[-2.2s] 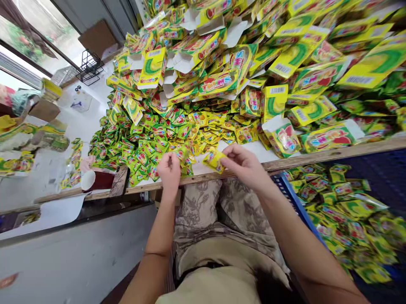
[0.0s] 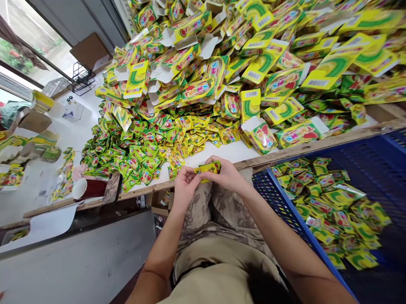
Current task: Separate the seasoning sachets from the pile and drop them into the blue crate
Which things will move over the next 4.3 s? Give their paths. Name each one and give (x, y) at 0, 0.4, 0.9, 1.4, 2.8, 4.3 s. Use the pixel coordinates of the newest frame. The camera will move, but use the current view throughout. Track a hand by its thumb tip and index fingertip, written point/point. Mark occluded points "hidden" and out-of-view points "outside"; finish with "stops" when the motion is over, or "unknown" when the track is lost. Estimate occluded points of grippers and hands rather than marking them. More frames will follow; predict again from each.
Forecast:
bunch of yellow and green sachets: (207, 169) (212, 160) (218, 148) (212, 144) (195, 148) (194, 152)
small yellow watermelon-print carton: (261, 136) (261, 134) (202, 157) (201, 160) (196, 162) (196, 162)
left hand: (203, 174)/(195, 174) (198, 167)/(196, 168) (209, 165)/(199, 149) (201, 161)/(195, 156) (197, 159)/(197, 151) (197, 162)/(198, 153)
right hand: (198, 175)/(207, 170) (251, 141)/(255, 133) (212, 151)/(218, 146) (207, 146)/(209, 143) (200, 147)/(197, 146) (198, 150)/(197, 149)

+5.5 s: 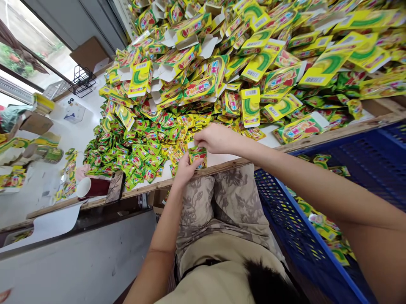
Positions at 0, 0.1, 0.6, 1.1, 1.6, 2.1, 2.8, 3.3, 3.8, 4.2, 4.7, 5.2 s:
bunch of yellow and green sachets: hidden hidden hidden hidden hidden hidden hidden hidden hidden hidden (231, 133) (215, 149)
left hand: (205, 158)/(200, 153) (205, 159)/(200, 153) (204, 157)/(201, 151) (205, 158)/(200, 152) (205, 156)/(199, 149) (199, 151)/(203, 147) (198, 152)/(196, 149) (196, 150)/(197, 147) (201, 161)/(202, 158) (175, 169)/(170, 165) (177, 167)/(170, 164) (155, 158)/(154, 162)
right hand: (201, 143)/(198, 147) (202, 147)/(201, 152) (197, 157)/(203, 160) (200, 152)/(199, 153) (203, 143)/(199, 136) (199, 153)/(202, 148) (199, 152)/(201, 150) (202, 149)/(203, 149) (203, 159)/(202, 159) (305, 148)/(310, 148) (230, 135)/(228, 128) (215, 147)/(219, 147)

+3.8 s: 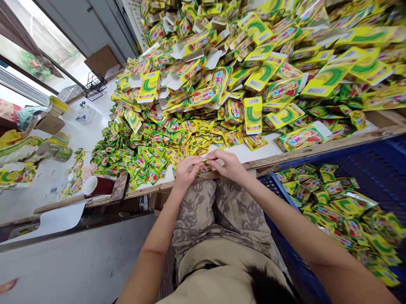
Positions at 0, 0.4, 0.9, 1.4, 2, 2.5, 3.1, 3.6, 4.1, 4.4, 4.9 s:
bunch of yellow and green sachets: hidden hidden (233, 140) (217, 154) (189, 170) (193, 168) (196, 170) (199, 168) (216, 157) (220, 155) (220, 154)
small yellow watermelon-print carton: (149, 86) (149, 86) (149, 86) (149, 86) (149, 86) (149, 86) (149, 86) (149, 86) (148, 89) (147, 103) (205, 163)
left hand: (202, 165)/(204, 163) (177, 172)/(173, 168) (179, 170)/(173, 167) (159, 161)/(157, 164) (177, 167)/(179, 175) (198, 169)/(192, 164) (200, 172)/(193, 166) (206, 175)/(197, 169) (147, 105)/(139, 91) (130, 120)/(134, 108) (200, 151)/(199, 143)
right hand: (205, 163)/(204, 163) (305, 157)/(310, 157) (232, 142)/(230, 134) (216, 152)/(220, 152) (188, 170)/(198, 167) (193, 168)/(205, 168) (195, 173)/(195, 166) (198, 174)/(199, 169) (213, 156)/(213, 155) (218, 152)/(216, 149) (216, 153)/(215, 148)

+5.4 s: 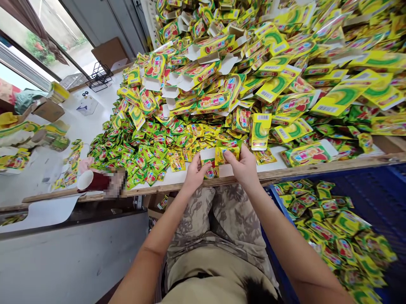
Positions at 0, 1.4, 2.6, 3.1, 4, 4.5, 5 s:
bunch of yellow and green sachets: (227, 155) (203, 154) (209, 151) (205, 149) (222, 156) stops
small yellow watermelon-print carton: (209, 165) (211, 169) (211, 169) (211, 169) (225, 167) stops
left hand: (212, 163)/(209, 153) (209, 159)/(203, 152) (206, 155)/(207, 151) (207, 153)/(204, 150) (231, 165)/(214, 146) (225, 163)/(218, 146) (228, 165)/(220, 149)
right hand: (224, 151)/(226, 149) (216, 159)/(214, 157) (222, 154)/(220, 158) (217, 152)/(216, 156) (223, 149)/(218, 152) (223, 148)/(217, 150) (223, 151)/(215, 149)

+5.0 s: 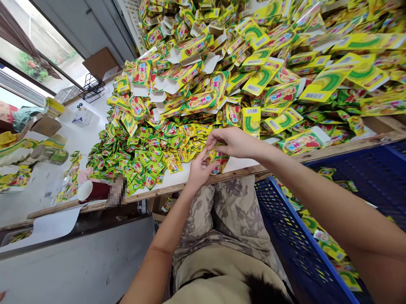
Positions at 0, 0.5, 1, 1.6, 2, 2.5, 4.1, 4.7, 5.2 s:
small yellow watermelon-print carton: (218, 164) (216, 163) (215, 163) (215, 164) (213, 165) (216, 163) (208, 165) stops
left hand: (222, 162)/(213, 147) (215, 163)/(208, 146) (216, 163)/(206, 146) (217, 164)/(212, 150) (217, 166)/(212, 156) (222, 165)/(215, 159) (212, 164)/(215, 160) (214, 168)/(207, 162) unknown
right hand: (215, 149)/(207, 148) (218, 142)/(222, 145) (216, 147)/(214, 146) (213, 151)/(210, 150) (214, 156)/(214, 163) (215, 158)/(218, 162) (210, 159)/(217, 162) (209, 158)/(209, 158) (207, 153)/(211, 153)

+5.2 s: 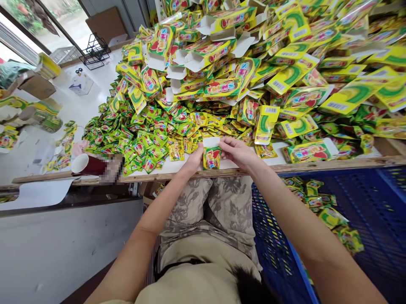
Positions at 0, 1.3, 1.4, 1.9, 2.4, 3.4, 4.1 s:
right hand: (217, 144)/(219, 145) (217, 146)/(218, 146) (218, 147)/(219, 147) (215, 154)/(215, 152) (311, 170)/(313, 170) (274, 161)/(277, 155) (230, 182)/(235, 179)

